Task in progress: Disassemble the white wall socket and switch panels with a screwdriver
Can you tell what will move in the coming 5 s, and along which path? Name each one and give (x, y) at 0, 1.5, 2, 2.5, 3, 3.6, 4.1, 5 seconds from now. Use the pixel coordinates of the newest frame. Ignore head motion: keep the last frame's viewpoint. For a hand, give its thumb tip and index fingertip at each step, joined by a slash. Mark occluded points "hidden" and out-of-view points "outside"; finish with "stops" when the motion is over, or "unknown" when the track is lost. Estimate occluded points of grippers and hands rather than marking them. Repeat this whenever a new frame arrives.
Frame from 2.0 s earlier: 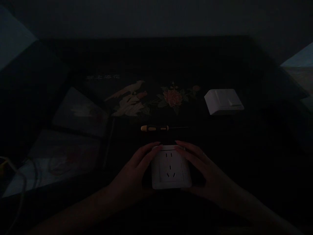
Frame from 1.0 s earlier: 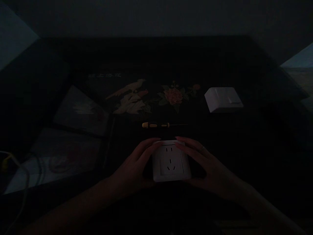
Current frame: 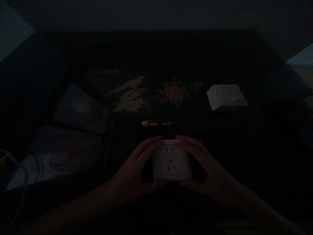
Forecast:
white wall socket box: (172, 161) (171, 160) (172, 161) (171, 160) (171, 160) (171, 159) (171, 168) (181, 188)
white socket faceplate frame: (172, 161) (171, 160) (172, 161) (171, 160) (171, 160) (171, 159) (171, 158) (181, 172)
left hand: (164, 179)/(163, 141) (162, 177)/(164, 141) (164, 176)/(164, 143) (163, 175)/(163, 138) (166, 178)/(164, 139) (162, 174)/(158, 132) (163, 181)/(160, 138) (163, 203)/(172, 165)
right hand: (179, 179)/(175, 145) (177, 174)/(174, 138) (177, 173)/(173, 138) (176, 175)/(173, 139) (176, 176)/(172, 139) (181, 154)/(175, 134) (182, 192)/(179, 162) (198, 203)/(188, 183)

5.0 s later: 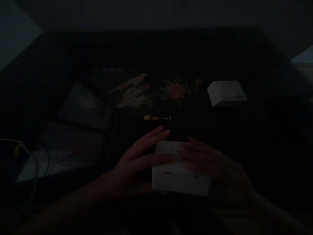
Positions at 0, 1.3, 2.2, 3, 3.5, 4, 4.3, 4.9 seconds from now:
white wall socket box: (180, 171) (174, 165) (176, 167) (176, 160) (178, 172) (174, 163) (175, 159) (172, 159)
white socket faceplate frame: (180, 157) (174, 178) (176, 173) (177, 169) (182, 184) (175, 174) (175, 169) (170, 163)
left hand: (163, 186)/(172, 151) (170, 194)/(170, 153) (164, 154)/(168, 141) (170, 182)/(169, 147) (173, 202)/(174, 153) (169, 183)/(166, 149) (170, 174)/(166, 148) (167, 157)/(162, 135)
right hand: (196, 185)/(185, 163) (183, 178)/(180, 150) (184, 154)/(180, 144) (181, 171)/(176, 142) (185, 180)/(187, 153) (181, 176)/(177, 153) (180, 168)/(179, 140) (181, 160)/(178, 144)

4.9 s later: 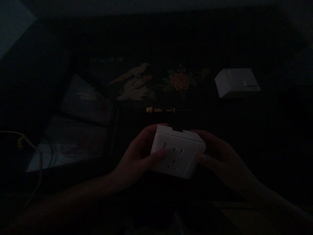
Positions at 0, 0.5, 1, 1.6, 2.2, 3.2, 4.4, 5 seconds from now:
white wall socket box: (176, 152) (176, 157) (175, 156) (175, 155) (187, 179) (182, 160) (176, 157) (175, 140)
white socket faceplate frame: (175, 156) (175, 160) (174, 161) (175, 162) (188, 196) (182, 171) (175, 159) (175, 137)
left hand: (171, 150)/(165, 128) (169, 146)/(167, 137) (167, 147)/(167, 139) (170, 147)/(169, 136) (176, 204)/(190, 164) (174, 169)/(172, 145) (166, 143)/(167, 134) (161, 135)/(160, 116)
right hand: (187, 154)/(183, 137) (185, 153)/(182, 144) (184, 157)/(184, 145) (184, 159)/(184, 145) (194, 205)/(193, 157) (186, 170)/(189, 153) (188, 154)/(185, 141) (194, 148)/(185, 121)

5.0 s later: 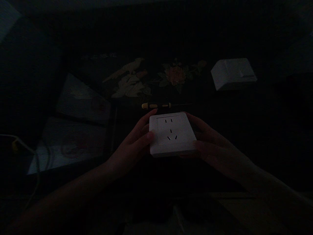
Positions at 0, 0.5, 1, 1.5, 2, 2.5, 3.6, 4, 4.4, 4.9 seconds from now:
white wall socket box: (172, 134) (173, 135) (173, 142) (175, 145) (172, 146) (171, 148) (174, 135) (173, 135) (176, 144) (178, 147)
white socket faceplate frame: (172, 131) (173, 131) (173, 142) (176, 146) (172, 149) (171, 150) (174, 135) (173, 132) (179, 144) (205, 121)
left hand: (156, 130)/(156, 111) (158, 137)/(156, 112) (161, 139)/(160, 119) (163, 144)/(163, 123) (159, 135)/(163, 126) (159, 131)/(163, 128) (147, 119)/(160, 116) (160, 137)/(159, 114) (167, 160)/(163, 120) (170, 179)/(165, 121)
right hand: (190, 141)/(182, 115) (191, 140)/(183, 117) (181, 153)/(182, 116) (181, 157)/(181, 118) (177, 162)/(177, 121) (178, 166)/(177, 120) (189, 148)/(183, 116) (188, 143)/(181, 117) (179, 164)/(178, 125) (204, 148)/(207, 106)

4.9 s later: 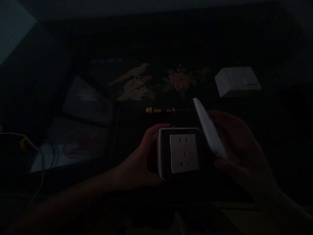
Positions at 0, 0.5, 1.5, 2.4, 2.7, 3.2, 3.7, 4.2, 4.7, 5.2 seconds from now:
white wall socket box: (181, 153) (181, 155) (182, 154) (180, 149) (178, 147) (180, 151) (180, 153) (179, 153) (181, 157) (177, 162)
white socket faceplate frame: (209, 129) (201, 132) (193, 136) (194, 136) (199, 133) (184, 153) (181, 153) (179, 153) (181, 158) (177, 167)
left hand: (173, 185)/(169, 127) (170, 185)/(167, 123) (169, 173)/(167, 122) (166, 156)/(164, 124) (164, 155)/(162, 123) (161, 155)/(164, 126) (169, 158)/(165, 130) (170, 158)/(164, 130) (173, 169)/(166, 136) (168, 152)/(171, 138)
right hand: (208, 156)/(211, 114) (201, 154)/(198, 118) (195, 156)/(188, 127) (196, 157)/(186, 128) (213, 151)/(193, 122) (182, 174)/(188, 136) (181, 176)/(184, 137) (179, 182)/(183, 137) (192, 143)/(184, 130) (187, 152)/(184, 144)

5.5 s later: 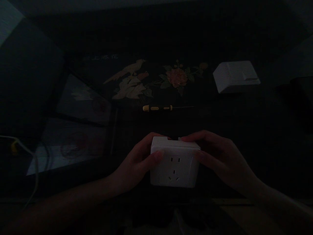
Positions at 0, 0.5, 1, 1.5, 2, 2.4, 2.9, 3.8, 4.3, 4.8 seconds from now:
white wall socket box: (175, 162) (173, 165) (181, 169) (179, 162) (172, 146) (176, 138) (175, 137) (179, 142) stops
white socket faceplate frame: (175, 167) (172, 171) (183, 184) (180, 175) (172, 146) (176, 138) (175, 137) (180, 137) (182, 136) (183, 135)
left hand: (165, 149)/(168, 144) (163, 153)/(166, 145) (167, 201)/(176, 149) (168, 190)/(172, 145) (153, 135)/(151, 113) (164, 158)/(154, 112) (163, 156)/(155, 114) (167, 166)/(159, 120) (164, 168)/(159, 122) (163, 167)/(159, 123)
right hand: (185, 151)/(182, 144) (184, 156)/(182, 146) (202, 184)/(189, 158) (197, 176)/(188, 159) (185, 167)/(185, 119) (187, 160)/(190, 113) (188, 162)/(189, 113) (185, 159)/(185, 118) (190, 157)/(184, 121) (195, 156)/(183, 122)

